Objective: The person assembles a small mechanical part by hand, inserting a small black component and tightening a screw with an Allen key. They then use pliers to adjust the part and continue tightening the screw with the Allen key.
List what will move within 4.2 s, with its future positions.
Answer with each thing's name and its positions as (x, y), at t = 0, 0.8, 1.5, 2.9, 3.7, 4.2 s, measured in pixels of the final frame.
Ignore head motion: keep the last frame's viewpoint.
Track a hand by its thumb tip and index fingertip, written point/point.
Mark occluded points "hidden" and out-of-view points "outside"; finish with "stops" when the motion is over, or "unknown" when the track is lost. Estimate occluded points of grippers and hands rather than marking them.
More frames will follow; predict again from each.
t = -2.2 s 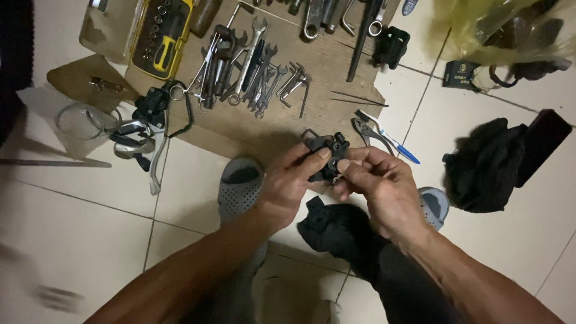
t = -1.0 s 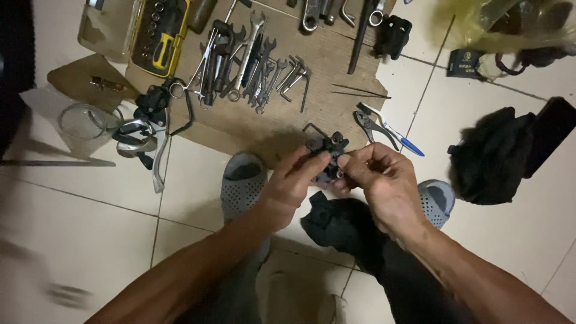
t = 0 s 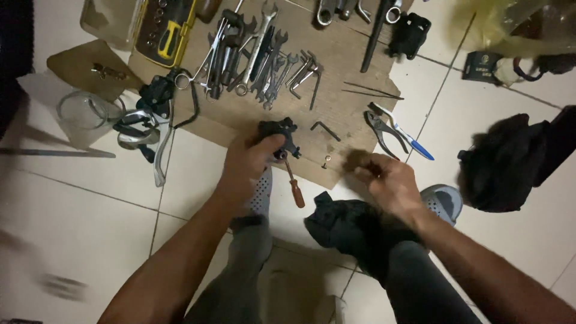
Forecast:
black mechanical part (brake caliper): (280, 138) (291, 145) (308, 146) (316, 142) (316, 145) (319, 147)
left hand: (287, 134)/(284, 134) (294, 143)/(294, 153) (308, 140)/(309, 154) (318, 146)/(318, 158) (324, 156)/(321, 154) (330, 154)/(324, 154)
right hand: (357, 172)/(357, 167) (324, 163)/(328, 158) (331, 163)/(334, 154) (329, 166)/(327, 162) (326, 168)/(330, 164) (336, 161)/(335, 160)

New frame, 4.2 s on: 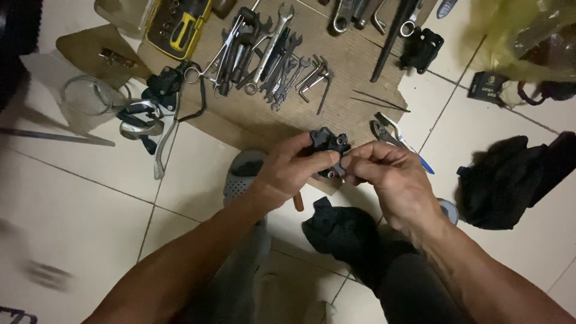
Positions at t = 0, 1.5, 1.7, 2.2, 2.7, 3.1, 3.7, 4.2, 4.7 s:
black mechanical part (brake caliper): (330, 150) (330, 153) (329, 154) (329, 155) (329, 156) (328, 155) (314, 144) (315, 146) (320, 146)
small silver bushing: (341, 157) (336, 160) (335, 161) (337, 161) (337, 161) (335, 161) (320, 146) (321, 148) hidden
left hand: (342, 158)/(334, 158) (329, 160)/(333, 154) (328, 161)/(333, 156) (326, 158)/(329, 153) (323, 162)/(329, 153) (324, 161)/(329, 152) (314, 143)/(315, 145) (315, 144)/(316, 149) (321, 149)/(322, 147)
right hand: (346, 165)/(345, 164) (343, 164)/(346, 162) (340, 164)/(346, 163) (339, 165)/(347, 162) (345, 168)/(344, 161) (342, 166)/(344, 161) (332, 175)/(334, 163) (338, 165)/(335, 157) (337, 159)/(334, 147)

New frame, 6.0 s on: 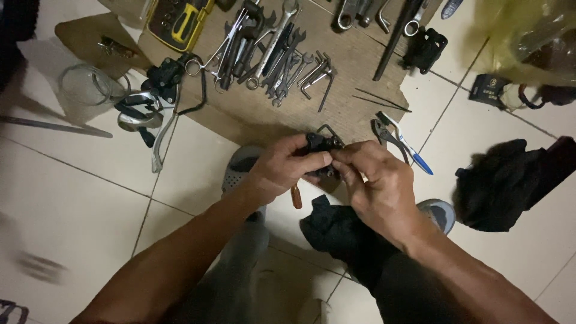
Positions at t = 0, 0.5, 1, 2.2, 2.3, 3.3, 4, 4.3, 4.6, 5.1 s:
black mechanical part (brake caliper): (321, 153) (324, 157) (323, 164) (311, 152) (312, 152) (315, 174) (318, 164) (320, 172) stops
left hand: (329, 159)/(326, 152) (330, 161)/(328, 156) (330, 167)/(329, 159) (318, 154)/(314, 151) (318, 153)/(315, 151) (321, 166)/(322, 158) (320, 155)/(326, 152) (320, 171)/(329, 166) (331, 180)/(324, 177) (334, 183)/(320, 168)
right hand: (334, 163)/(331, 160) (342, 163)/(337, 162) (338, 166)/(339, 177) (331, 165)/(324, 163) (328, 177)/(317, 162) (324, 175)/(332, 185) (326, 165)/(333, 174) (327, 170)/(338, 163) (325, 172)/(327, 148) (322, 184)/(325, 152)

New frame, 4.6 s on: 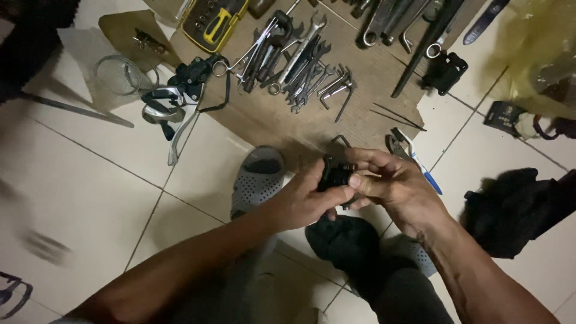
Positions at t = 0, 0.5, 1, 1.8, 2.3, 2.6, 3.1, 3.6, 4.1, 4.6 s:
black mechanical part (brake caliper): (337, 177) (340, 178) (343, 168) (344, 165) (343, 166) (344, 166) (335, 164) (336, 162) (332, 168) (336, 163)
left hand: (352, 187)/(344, 183) (353, 191)/(340, 175) (353, 182)/(342, 171) (351, 179)/(336, 144) (351, 183)/(340, 144) (352, 182)/(340, 147) (343, 183)/(341, 171) (344, 186)/(338, 174) (334, 194)/(337, 154) (343, 183)/(340, 147)
right hand: (346, 178)/(348, 156) (342, 191)/(346, 160) (352, 179)/(365, 171) (354, 175)/(349, 179) (354, 174)/(345, 187) (349, 175)/(346, 188) (350, 175)/(348, 176) (346, 176)/(348, 171) (342, 184)/(343, 176) (346, 180)/(348, 173)

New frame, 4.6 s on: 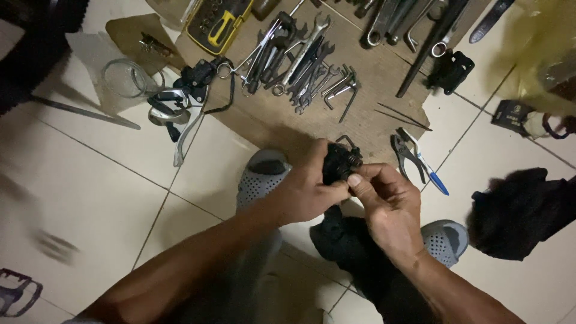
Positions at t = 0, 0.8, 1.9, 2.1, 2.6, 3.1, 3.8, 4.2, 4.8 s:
black mechanical part (brake caliper): (340, 164) (340, 172) (336, 171) (334, 171) (333, 165) (331, 166) (291, 142) (288, 139) (300, 132)
short black Allen key: (348, 140) (348, 140) (348, 140) (348, 140) (348, 140) (348, 140) (348, 140) (348, 140) (364, 138)
small screw: hidden hidden hidden hidden hidden (338, 172) (296, 146) (293, 141) (307, 138)
left hand: (346, 183)/(344, 147) (355, 191)/(343, 162) (340, 186)/(330, 187) (339, 191)/(333, 181) (343, 186)/(338, 176) (338, 181)/(335, 170) (293, 158)/(291, 152) (282, 147)/(285, 146) (304, 151)/(305, 140)
right hand: (350, 181)/(351, 174) (344, 184)/(349, 186) (343, 183)/(344, 185) (345, 181)/(346, 185) (341, 178)/(344, 179) (340, 172)/(337, 172) (373, 174)/(368, 155) (340, 170)/(355, 166) (364, 147)/(363, 137)

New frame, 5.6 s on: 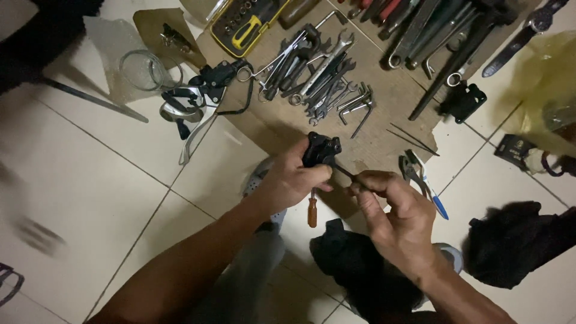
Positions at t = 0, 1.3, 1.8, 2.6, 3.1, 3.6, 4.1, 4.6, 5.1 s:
black mechanical part (brake caliper): (322, 152) (298, 151) (307, 152) (324, 151) (326, 151) (327, 154) stops
short black Allen key: (347, 174) hidden (367, 163) stops
long dark Allen key: (362, 121) (362, 121) (360, 136) (355, 170) (357, 176) (351, 180) (350, 178) (361, 187) (355, 182)
small screw: (330, 161) (304, 156) (314, 158) (332, 159) (335, 161) (335, 164) stops
left hand: (326, 173)/(326, 164) (297, 165)/(297, 154) (304, 165)/(308, 157) (329, 171)/(329, 162) (330, 172)/(329, 163) (328, 173)/(324, 165) (328, 175)/(324, 163) (331, 175)/(330, 151) (329, 172)/(328, 145)
right hand: (358, 195)/(361, 185) (355, 139)/(366, 135) (364, 122)/(374, 116) (376, 202)/(382, 190) (379, 208)/(384, 197) (365, 216)/(369, 216) (382, 209)/(364, 191) (378, 207)/(376, 197) (359, 229)/(370, 191)

